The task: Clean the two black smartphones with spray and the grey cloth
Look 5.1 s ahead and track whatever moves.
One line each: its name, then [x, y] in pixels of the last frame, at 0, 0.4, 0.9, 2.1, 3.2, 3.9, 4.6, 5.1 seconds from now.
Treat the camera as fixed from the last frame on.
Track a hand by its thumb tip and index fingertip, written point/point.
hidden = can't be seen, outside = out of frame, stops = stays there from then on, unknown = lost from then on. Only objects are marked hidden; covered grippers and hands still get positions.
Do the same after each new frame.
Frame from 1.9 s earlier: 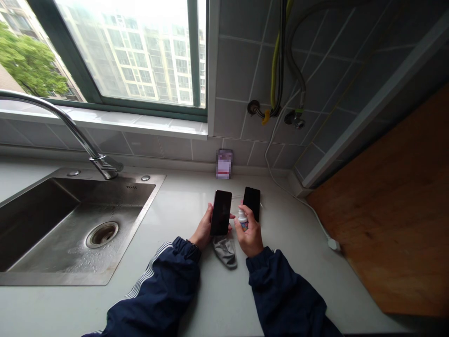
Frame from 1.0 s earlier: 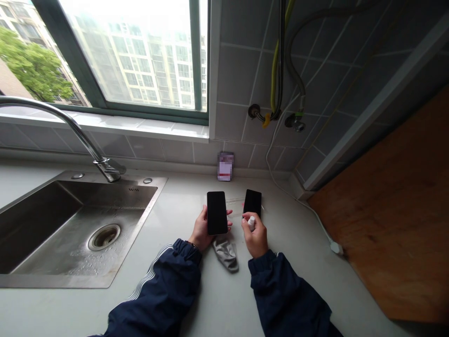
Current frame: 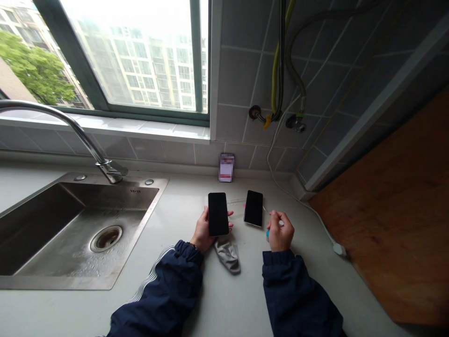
small spray bottle: [268, 225] [278, 225] stops
grey cloth: [228, 256] [228, 256] [228, 256] [236, 238] [236, 243] [236, 242] [239, 242] [237, 237]

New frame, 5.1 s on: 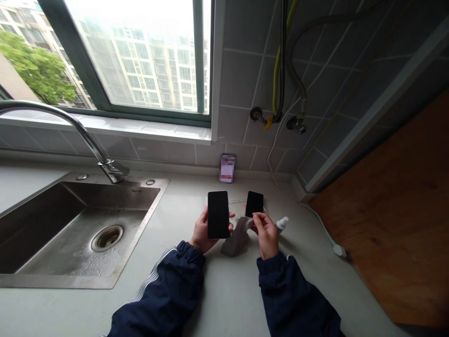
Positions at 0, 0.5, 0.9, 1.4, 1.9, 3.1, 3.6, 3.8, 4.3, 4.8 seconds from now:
black smartphone: [218, 214] [217, 214] [214, 212] [215, 212] [228, 227] [225, 223] [224, 222] stops
grey cloth: [238, 238] [234, 240] [235, 244] [242, 232] [243, 217] [229, 210] [234, 213] [230, 215] [251, 210] [228, 213]
left hand: [209, 205]/[228, 205] [208, 204]/[226, 206] [205, 203]/[222, 203] [206, 204]/[224, 206] [224, 213]/[241, 222] [216, 209]/[234, 209] stops
right hand: [253, 215]/[253, 214] [237, 232]/[239, 230] [233, 249]/[230, 233] [250, 218]/[242, 222] [234, 231]/[237, 211] [214, 232]/[217, 210] [226, 225]/[229, 206] [230, 227]/[226, 212] [260, 209]/[250, 211] [225, 233]/[218, 219]

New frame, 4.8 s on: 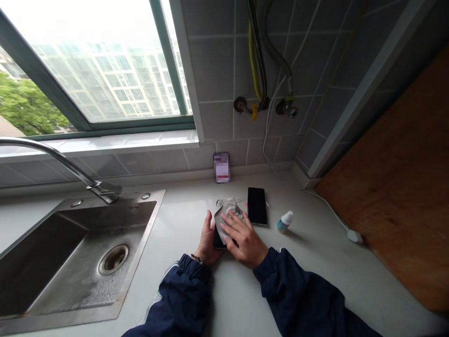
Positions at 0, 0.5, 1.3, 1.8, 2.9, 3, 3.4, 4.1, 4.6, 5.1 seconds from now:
black smartphone: [223, 225] [227, 229] [226, 228] [227, 235] [217, 216] [221, 216] [231, 237] [227, 227] [226, 220] [230, 230]
grey cloth: [228, 216] [228, 218] [228, 220] [230, 221] [221, 223] [223, 226] [235, 216] [227, 222] [224, 225] [230, 219]
left hand: [213, 211]/[232, 211] [211, 216]/[230, 210] [207, 216]/[227, 213] [212, 219]/[228, 212] [200, 213]/[222, 207] [204, 213]/[226, 208] [221, 222]/[233, 212] [212, 218]/[224, 214] [211, 215]/[225, 214] [215, 220]/[223, 210]
right hand: [227, 239]/[218, 225] [218, 242]/[222, 214] [219, 253]/[217, 222] [228, 234]/[227, 211] [212, 271]/[209, 233] [214, 265]/[212, 229] [228, 237]/[233, 210] [217, 262]/[213, 227] [226, 245]/[216, 233] [226, 235]/[233, 208]

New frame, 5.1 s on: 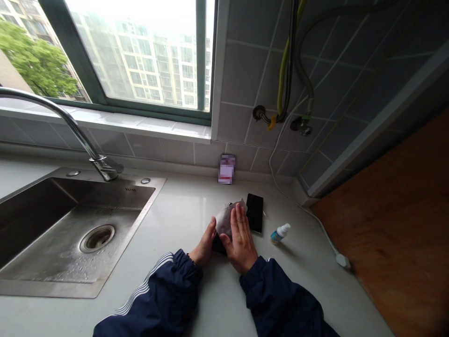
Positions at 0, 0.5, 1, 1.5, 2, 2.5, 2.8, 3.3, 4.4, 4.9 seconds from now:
black smartphone: [224, 231] [223, 228] [214, 219] [225, 220] [225, 227] [212, 216] [210, 217] [225, 232] [213, 218] [224, 229]
grey cloth: [229, 220] [227, 223] [218, 231] [221, 227] [225, 224] [213, 235] [213, 233] [227, 222] [214, 239] [227, 224]
left hand: [212, 218]/[221, 210] [209, 214]/[222, 210] [197, 209]/[219, 206] [206, 211]/[226, 209] [210, 214]/[224, 209] [193, 207]/[217, 205] [193, 207]/[216, 203] [212, 215]/[227, 213] [195, 208]/[218, 206] [212, 216]/[225, 211]
right hand: [222, 236]/[233, 210] [223, 233]/[231, 210] [212, 253]/[208, 236] [212, 247]/[214, 221] [219, 238]/[225, 213] [205, 263]/[201, 241] [211, 252]/[206, 233] [225, 231]/[235, 208] [213, 249]/[207, 235] [221, 235]/[235, 211]

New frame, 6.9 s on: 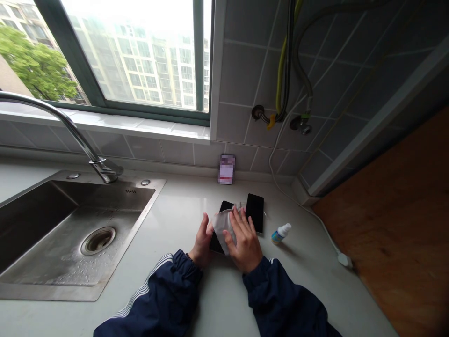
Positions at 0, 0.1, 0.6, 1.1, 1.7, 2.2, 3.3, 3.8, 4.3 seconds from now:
black smartphone: [222, 228] [224, 231] [225, 235] [221, 220] [220, 216] [224, 235] [208, 216] [212, 217] [225, 214]
grey cloth: [225, 227] [227, 225] [227, 222] [218, 227] [213, 234] [224, 224] [212, 236] [216, 231] [225, 226]
left hand: [207, 213]/[226, 211] [210, 215]/[227, 212] [214, 221]/[223, 215] [205, 212]/[224, 208] [200, 209]/[225, 209] [213, 215]/[231, 214] [189, 208]/[213, 203] [195, 208]/[218, 203] [213, 213]/[229, 214]
right hand: [227, 231]/[229, 211] [227, 230]/[232, 209] [224, 233]/[229, 210] [211, 252]/[209, 225] [205, 263]/[205, 231] [224, 233]/[228, 210] [208, 258]/[204, 236] [220, 246]/[211, 228] [236, 232]/[221, 222]

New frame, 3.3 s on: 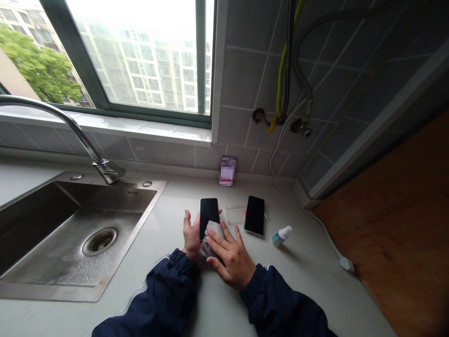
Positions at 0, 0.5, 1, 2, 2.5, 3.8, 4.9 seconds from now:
black smartphone: [209, 218] [213, 219] [226, 216] [232, 216] stops
grey cloth: [213, 238] [216, 233] [226, 228] [229, 238] [230, 237] [217, 262] [218, 261]
left hand: [190, 210]/[214, 205] [196, 209]/[219, 205] [214, 215]/[229, 216] [228, 223]/[224, 216] [229, 226]/[227, 216] [224, 232]/[230, 227] [233, 234]/[237, 234]
right hand: [208, 260]/[205, 238] [221, 248]/[212, 230] [236, 235]/[222, 224] [235, 238]/[226, 223] [232, 235]/[227, 222] [245, 222]/[246, 212] [252, 221]/[253, 211]

